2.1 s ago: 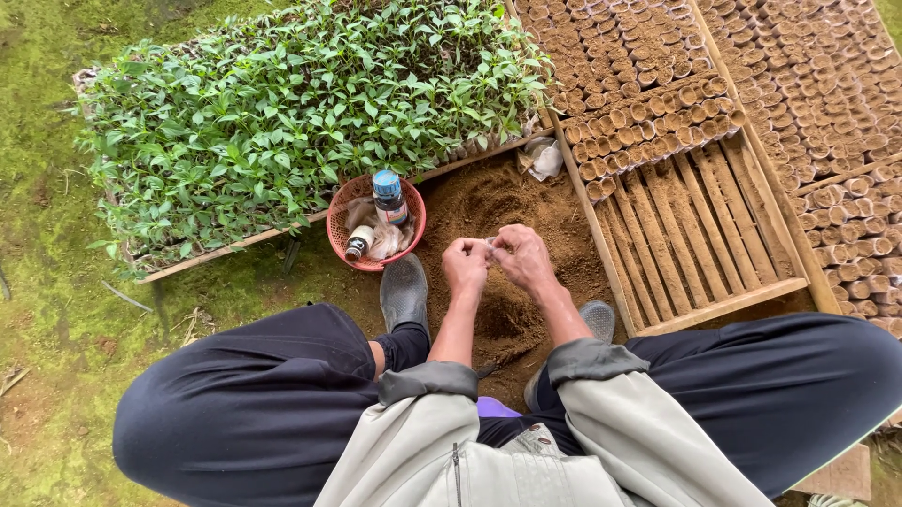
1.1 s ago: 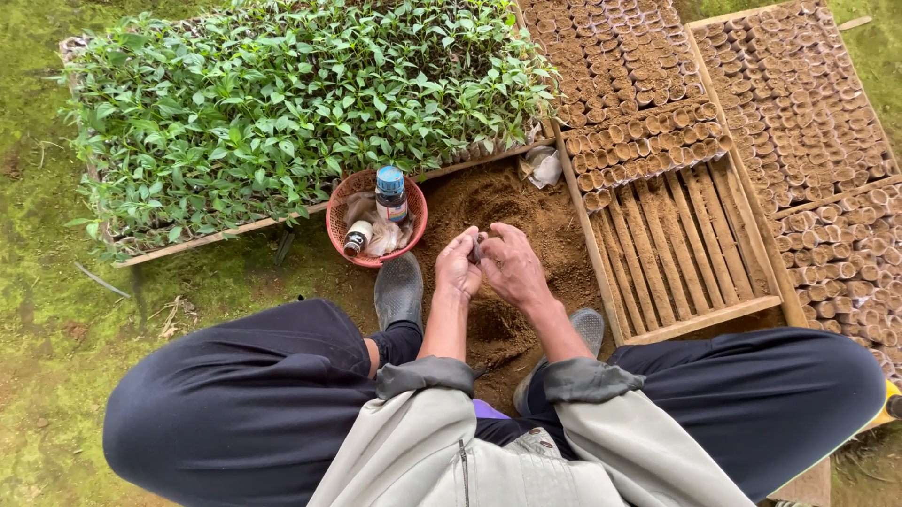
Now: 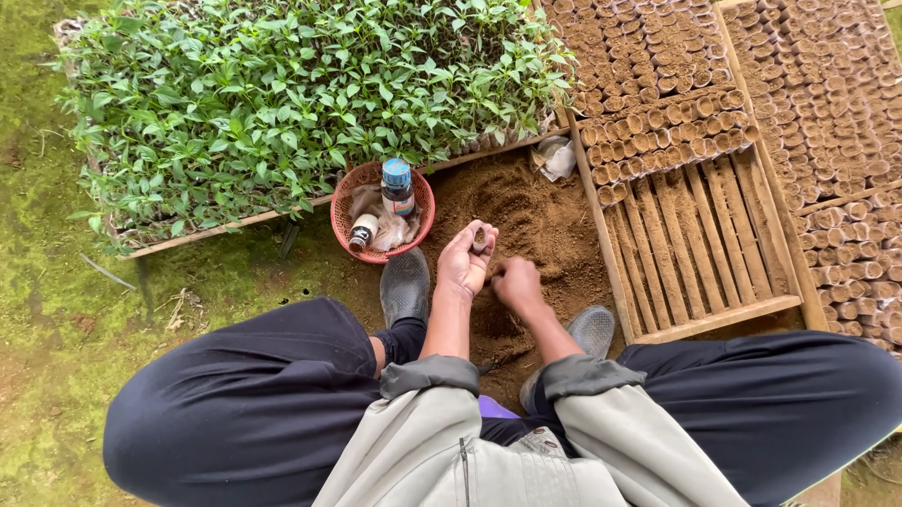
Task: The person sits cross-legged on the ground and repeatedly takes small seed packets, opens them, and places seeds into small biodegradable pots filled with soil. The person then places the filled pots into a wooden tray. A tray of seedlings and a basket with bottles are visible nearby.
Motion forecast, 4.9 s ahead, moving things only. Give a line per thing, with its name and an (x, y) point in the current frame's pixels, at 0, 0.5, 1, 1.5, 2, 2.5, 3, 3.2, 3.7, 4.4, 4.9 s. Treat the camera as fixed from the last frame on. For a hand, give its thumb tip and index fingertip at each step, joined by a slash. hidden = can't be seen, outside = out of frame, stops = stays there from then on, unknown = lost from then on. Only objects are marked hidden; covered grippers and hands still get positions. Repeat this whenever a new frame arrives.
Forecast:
right hand: (493, 283)/(491, 279) (505, 230)/(499, 222) (504, 236)/(494, 227) (498, 249)/(490, 238) (508, 241)/(506, 231) (482, 293)/(490, 278) (517, 225)/(514, 217) (509, 226)/(502, 218) (501, 232)/(486, 226) (502, 240)/(511, 236) (492, 288)/(490, 289)

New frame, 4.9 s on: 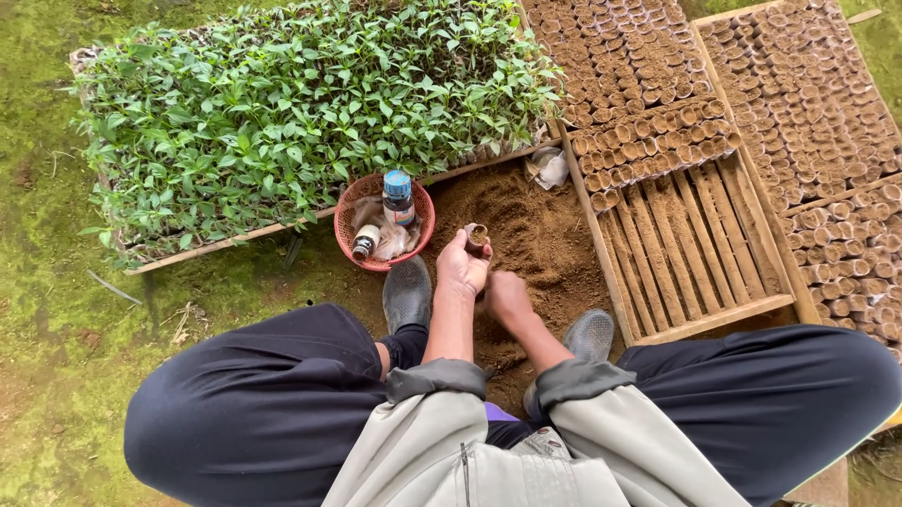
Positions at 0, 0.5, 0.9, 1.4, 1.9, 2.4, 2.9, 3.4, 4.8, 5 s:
small plastic seedling bag pot: (476, 238) (481, 239) (482, 239) (484, 234) (474, 236) (480, 238) (482, 238) (487, 240) (618, 197) (619, 192)
left hand: (457, 227)/(469, 227) (464, 227)/(472, 221) (468, 228)/(473, 223) (469, 223)/(480, 217) (455, 227)/(465, 226) (462, 225)/(471, 220) (468, 223)/(477, 216) (472, 225)/(488, 223) (605, 211)/(585, 197) (602, 211)/(581, 197)
right hand: (488, 295)/(486, 296) (500, 230)/(495, 221) (490, 231)/(480, 221) (487, 222)/(494, 217) (481, 293)/(485, 288) (488, 238)/(489, 229) (480, 232)/(491, 225) (495, 231)/(499, 227) (624, 185)/(627, 180) (626, 179)/(623, 180)

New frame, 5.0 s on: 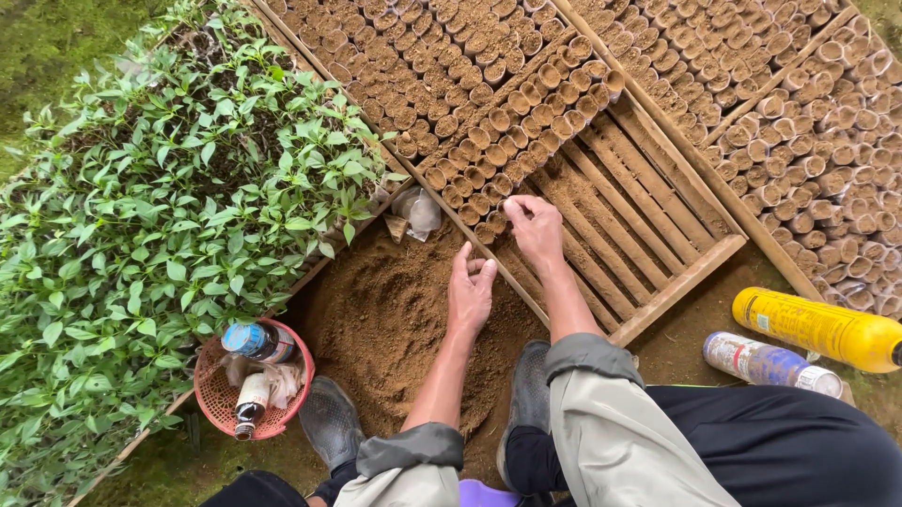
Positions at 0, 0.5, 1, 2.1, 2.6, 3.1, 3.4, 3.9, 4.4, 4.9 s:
small plastic seedling bag pot: hidden hidden hidden (417, 224) (378, 355) (373, 360) (368, 375) (375, 370) (391, 351) (389, 355)
left hand: (492, 264)/(467, 245) (477, 280)/(454, 264) (402, 329)/(407, 322) (360, 350)/(364, 343) (368, 346)/(363, 339) (369, 355)/(359, 348) (358, 368)/(353, 364) (387, 385)/(369, 358) (386, 372)/(388, 368) (393, 366)/(393, 368)
right hand: (506, 205)/(504, 204) (501, 204)/(507, 199) (461, 239)/(458, 238) (420, 230)/(421, 236) (378, 356)/(388, 367) (381, 373)/(381, 367) (378, 373)/(382, 372) (379, 381)/(383, 386) (404, 349)/(407, 351) (401, 355)/(406, 357)

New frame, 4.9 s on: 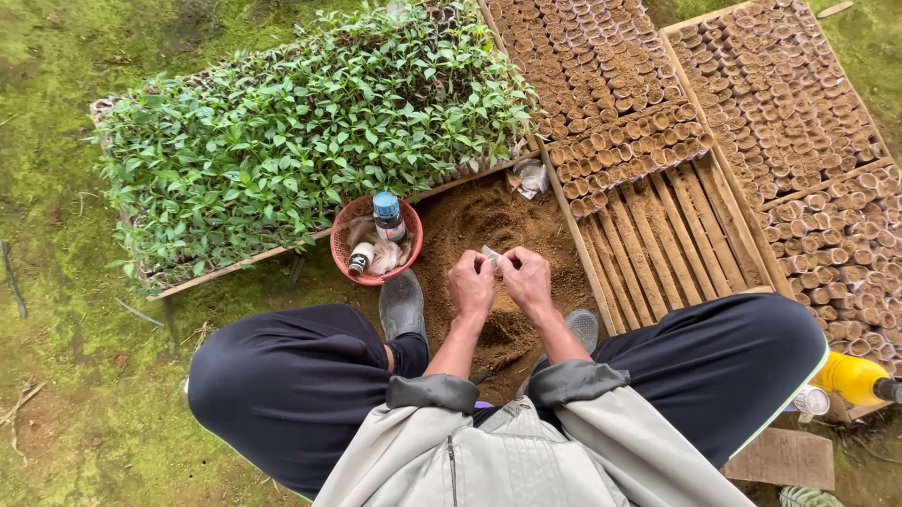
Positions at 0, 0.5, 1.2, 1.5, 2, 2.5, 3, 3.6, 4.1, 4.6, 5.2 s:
small plastic seedling bag pot: (490, 256) (484, 256) (467, 233) (473, 235) (474, 237) (484, 239) (479, 242) (483, 245) (484, 245) (476, 242) (477, 250)
left hand: (491, 264)/(491, 265) (482, 259)/(482, 263) (461, 234)/(463, 237) (463, 235)/(467, 235) (466, 238)/(467, 238) (478, 242)/(479, 245) (477, 244)/(475, 250) (478, 246)/(481, 251) (482, 243)/(485, 246) (467, 235)/(472, 235) (464, 240)/(462, 235)
right hand: (498, 261)/(500, 266) (492, 260)/(491, 262) (476, 231)/(483, 200) (475, 287)/(474, 269) (484, 252)/(490, 259) (481, 251)/(483, 251) (494, 238)/(492, 236) (492, 243)/(486, 235) (485, 247)/(489, 246) (482, 242)/(484, 236) (483, 252)/(487, 252)

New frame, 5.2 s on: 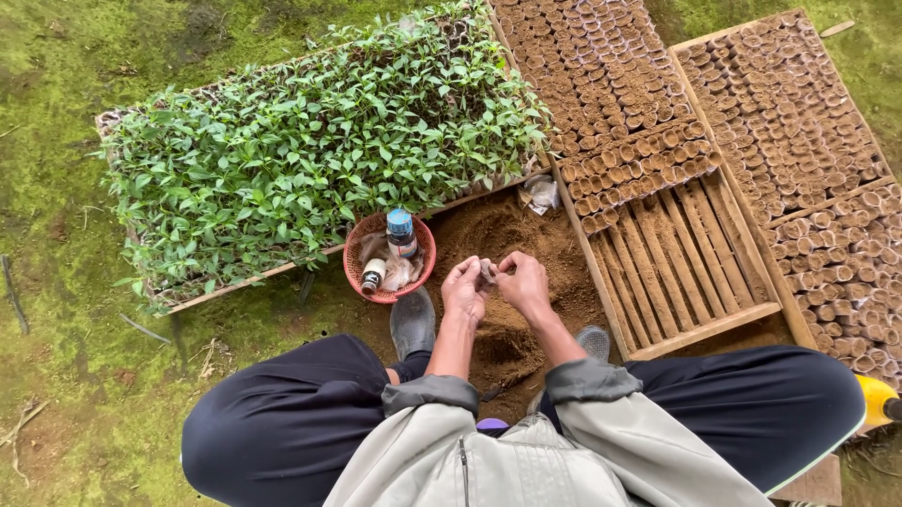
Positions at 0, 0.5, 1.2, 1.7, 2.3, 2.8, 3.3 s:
small plastic seedling bag pot: (486, 272) (482, 273) (481, 279) (476, 267) (473, 258) stops
left hand: (474, 262)/(471, 257) (468, 262)/(468, 258) (476, 264)/(475, 260) (466, 260)/(471, 257) (461, 250)/(466, 242) stops
right hand: (493, 274)/(497, 274) (505, 272)/(491, 264) (489, 276)/(485, 274) (498, 289)/(507, 269) (480, 317)/(479, 316) (500, 244)/(497, 242) (493, 248)/(486, 245)

